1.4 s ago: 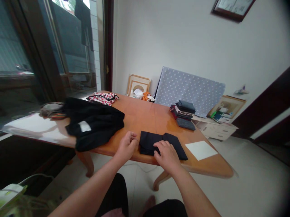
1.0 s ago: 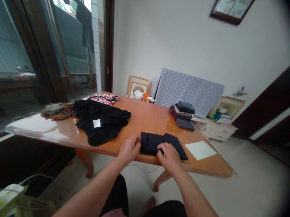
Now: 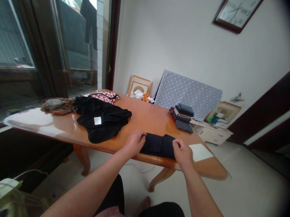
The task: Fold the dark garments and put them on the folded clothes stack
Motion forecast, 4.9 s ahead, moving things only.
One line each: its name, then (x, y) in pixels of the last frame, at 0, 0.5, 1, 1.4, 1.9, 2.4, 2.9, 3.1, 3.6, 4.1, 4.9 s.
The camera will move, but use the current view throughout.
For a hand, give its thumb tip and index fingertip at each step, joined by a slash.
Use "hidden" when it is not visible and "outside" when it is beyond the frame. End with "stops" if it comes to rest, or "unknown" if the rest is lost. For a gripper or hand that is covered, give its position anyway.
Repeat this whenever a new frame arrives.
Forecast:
dark navy garment: (159, 145) (161, 146) (168, 147) (165, 148) (173, 148) (167, 147) (168, 147) (168, 147) (161, 143) (163, 144) (166, 141)
left hand: (143, 139)/(146, 137) (146, 143)/(148, 143) (148, 139)/(149, 141) (139, 135)/(141, 134) (140, 138)/(143, 137) (142, 133)/(141, 132) (148, 136)/(147, 135) (146, 137)/(147, 133) (146, 128)/(148, 126) (152, 141)/(151, 132) (157, 146)/(156, 135)
right hand: (174, 142)/(172, 143) (177, 145)/(176, 144) (195, 144)/(192, 146) (193, 149)/(195, 145) (156, 149)/(154, 149) (167, 147)/(164, 147) (182, 146)/(179, 145) (182, 146)/(180, 145) (182, 142)/(179, 141) (176, 145)/(178, 140) (165, 155)/(164, 146)

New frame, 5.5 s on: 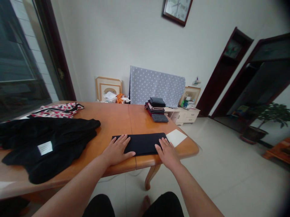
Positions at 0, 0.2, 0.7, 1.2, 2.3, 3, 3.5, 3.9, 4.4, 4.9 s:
dark navy garment: (141, 144) (142, 144) (141, 145) (140, 146) (144, 145) (148, 143) (149, 143) (150, 143) (147, 141) (149, 140)
right hand: (157, 147)/(160, 141) (158, 148)/(161, 142) (159, 150)/(161, 143) (159, 150)/(161, 143) (167, 140)/(170, 142) unknown

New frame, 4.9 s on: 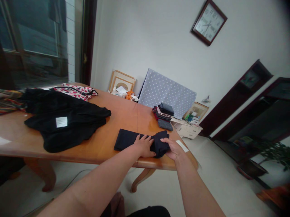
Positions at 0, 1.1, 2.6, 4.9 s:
dark navy garment: (154, 142) (147, 143) (144, 144) (137, 142)
left hand: (157, 156)/(156, 141) (146, 154)/(148, 136) (141, 140)/(147, 134) (133, 134)/(130, 134)
right hand: (161, 141)/(159, 137) (149, 141)/(149, 138) (151, 147)/(150, 142) (144, 146)/(144, 138)

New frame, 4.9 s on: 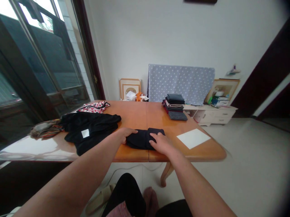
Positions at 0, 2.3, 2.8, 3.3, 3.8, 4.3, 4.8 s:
dark navy garment: (144, 139) (161, 140) (160, 141) (158, 142) (161, 142) (162, 141) (158, 141)
left hand: (139, 132)/(137, 133) (165, 127)/(163, 132) (163, 130)/(162, 130) (161, 133)/(161, 131) (163, 139)/(163, 132) (161, 139)/(159, 126) (153, 138)/(145, 124)
right hand: (151, 141)/(151, 134) (167, 134)/(162, 131) (168, 134)/(167, 135) (167, 141)/(167, 142) (165, 135)/(167, 138) (159, 135)/(161, 134) (162, 136)/(163, 134)

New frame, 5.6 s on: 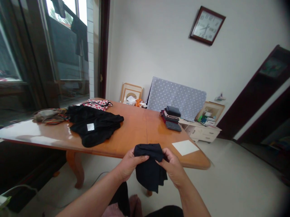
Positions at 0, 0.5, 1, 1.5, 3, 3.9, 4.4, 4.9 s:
dark navy garment: (150, 166) (144, 168) (144, 181) (140, 164) (146, 172) (145, 168) (147, 174) (151, 184)
left hand: (148, 158)/(150, 150) (138, 159)/(139, 152) (141, 164)/(144, 162) (132, 152)/(138, 154) (141, 164)/(141, 157) (140, 158)/(139, 153) (140, 164)/(140, 157) (151, 170)/(148, 161)
right hand: (158, 158)/(158, 155) (152, 168)/(151, 161) (156, 166)/(152, 164) (160, 166)/(156, 154) (157, 171)/(156, 162) (161, 171)/(158, 169) (164, 175)/(161, 171) (173, 178)/(169, 159)

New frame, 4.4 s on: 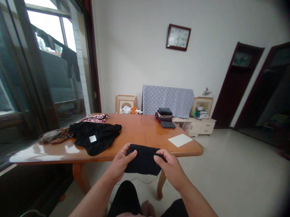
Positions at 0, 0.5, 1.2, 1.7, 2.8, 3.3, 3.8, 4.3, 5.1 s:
dark navy garment: (144, 160) (145, 162) (142, 167) (156, 152) (153, 160) (163, 164) (162, 165) (156, 166) (153, 171)
left hand: (137, 152)/(137, 149) (144, 152)/(142, 149) (144, 151)/(145, 151) (133, 140)/(149, 147) (155, 164)/(155, 147) (154, 176)/(149, 169) (154, 174)/(146, 173) unknown
right hand: (156, 157)/(155, 157) (158, 153)/(155, 142) (147, 150)/(146, 150) (168, 136)/(158, 139) (171, 146)/(161, 149) (182, 151)/(175, 157) (182, 150)/(175, 157) (166, 156)/(164, 162) (163, 154)/(161, 160)

